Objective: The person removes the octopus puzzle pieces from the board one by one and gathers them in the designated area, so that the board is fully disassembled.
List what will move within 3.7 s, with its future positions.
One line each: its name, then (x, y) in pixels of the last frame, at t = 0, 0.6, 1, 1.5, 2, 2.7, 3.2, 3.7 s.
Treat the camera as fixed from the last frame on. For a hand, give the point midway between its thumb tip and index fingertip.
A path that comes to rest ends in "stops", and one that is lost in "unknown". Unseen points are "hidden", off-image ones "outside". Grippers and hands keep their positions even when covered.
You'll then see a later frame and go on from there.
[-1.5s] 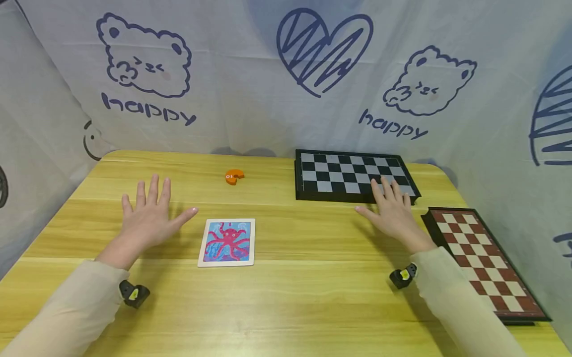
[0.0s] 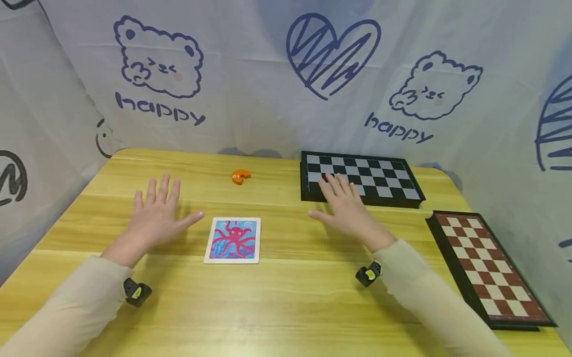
square wooden puzzle tray: (233, 240) (233, 240) (233, 241) (241, 241) (271, 243) (288, 245) stops
blue corner puzzle piece with pink tentacle: (222, 227) (222, 227) (222, 227) (229, 228) (258, 229) (274, 231) stops
blue edge puzzle piece with octopus head: (236, 226) (236, 226) (236, 226) (243, 227) (271, 229) (287, 231) stops
light blue corner puzzle piece: (249, 227) (249, 227) (249, 227) (257, 228) (285, 230) (301, 231) hidden hidden
blue edge puzzle piece with pink arc: (220, 239) (220, 239) (220, 239) (227, 240) (258, 241) (274, 244) stops
mostly pink puzzle piece: (234, 238) (234, 238) (234, 238) (242, 239) (271, 241) (287, 243) stops
blue edge puzzle piece with pink stripes: (248, 239) (248, 239) (248, 239) (256, 240) (286, 243) (301, 244) hidden hidden
left hand: (194, 194) (211, 220) (218, 232) (224, 235) (253, 237) (269, 237) stops

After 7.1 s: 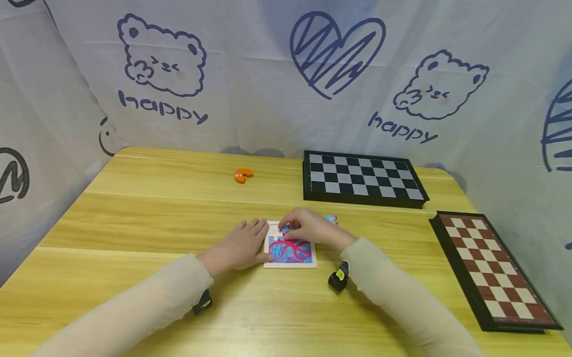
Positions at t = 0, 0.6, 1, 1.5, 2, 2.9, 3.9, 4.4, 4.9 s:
blue edge puzzle piece with octopus head: (288, 229) (288, 229) (289, 228) (289, 227) (330, 215) (357, 221) stops
right hand: (279, 230) (279, 231) (282, 228) (290, 223) (328, 211) (351, 214) (328, 214) (300, 230) (295, 234)

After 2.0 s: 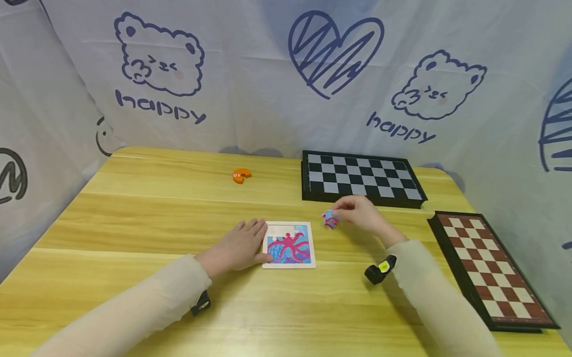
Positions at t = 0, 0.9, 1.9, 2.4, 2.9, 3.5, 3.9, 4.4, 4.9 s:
blue edge puzzle piece with octopus head: (329, 215) (355, 221) stops
light blue corner puzzle piece: (301, 231) (301, 231) (301, 231) (301, 231) (301, 231) (302, 229) (303, 228) (338, 213) (378, 220)
right hand: (327, 211) (349, 214) (326, 214) (299, 231) (293, 234) (295, 230) (299, 223) (335, 209) (373, 212)

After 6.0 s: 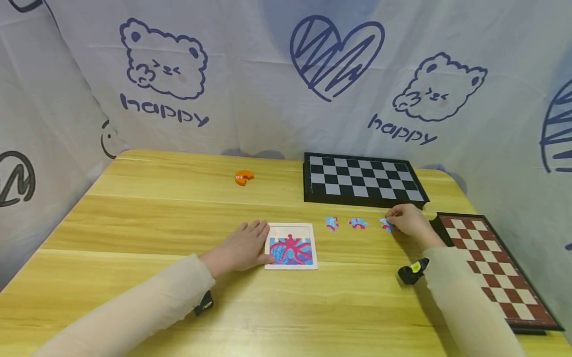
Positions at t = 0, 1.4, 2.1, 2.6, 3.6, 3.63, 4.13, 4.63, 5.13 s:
blue edge puzzle piece with pink arc: (277, 244) (277, 244) (278, 244) (279, 243) (317, 237) (319, 238) (335, 245) (339, 248) (339, 250)
right hand: (380, 216) (283, 237) (278, 242) (280, 239) (317, 229) (319, 230) (333, 236) (335, 239) (329, 234)

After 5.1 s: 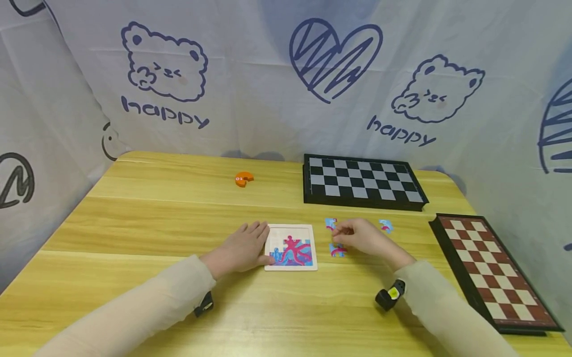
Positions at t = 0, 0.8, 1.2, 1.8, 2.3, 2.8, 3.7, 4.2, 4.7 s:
mostly pink puzzle piece: (291, 245) (291, 245) (291, 244) (292, 243) (292, 243) (302, 241) (364, 246) stops
right hand: (328, 235) (291, 238) (288, 242) (288, 242) (290, 235) (302, 229) (359, 237) (358, 238) (345, 231)

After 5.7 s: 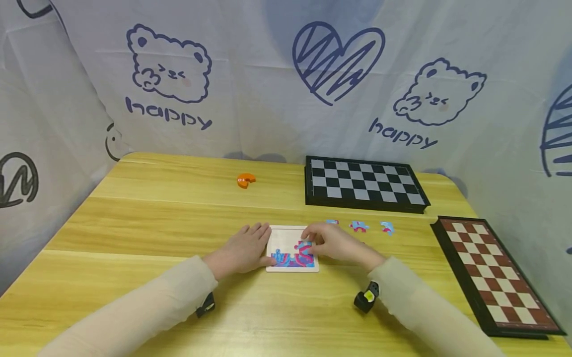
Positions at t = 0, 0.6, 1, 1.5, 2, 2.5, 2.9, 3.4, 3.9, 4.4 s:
blue edge puzzle piece with pink stripes: (305, 247) (305, 247) (305, 247) (307, 245) (343, 239) (384, 246) (394, 250) stops
right hand: (302, 242) (301, 244) (303, 246) (307, 243) (343, 234) (380, 239) (387, 243) (387, 243) (360, 233) (307, 239)

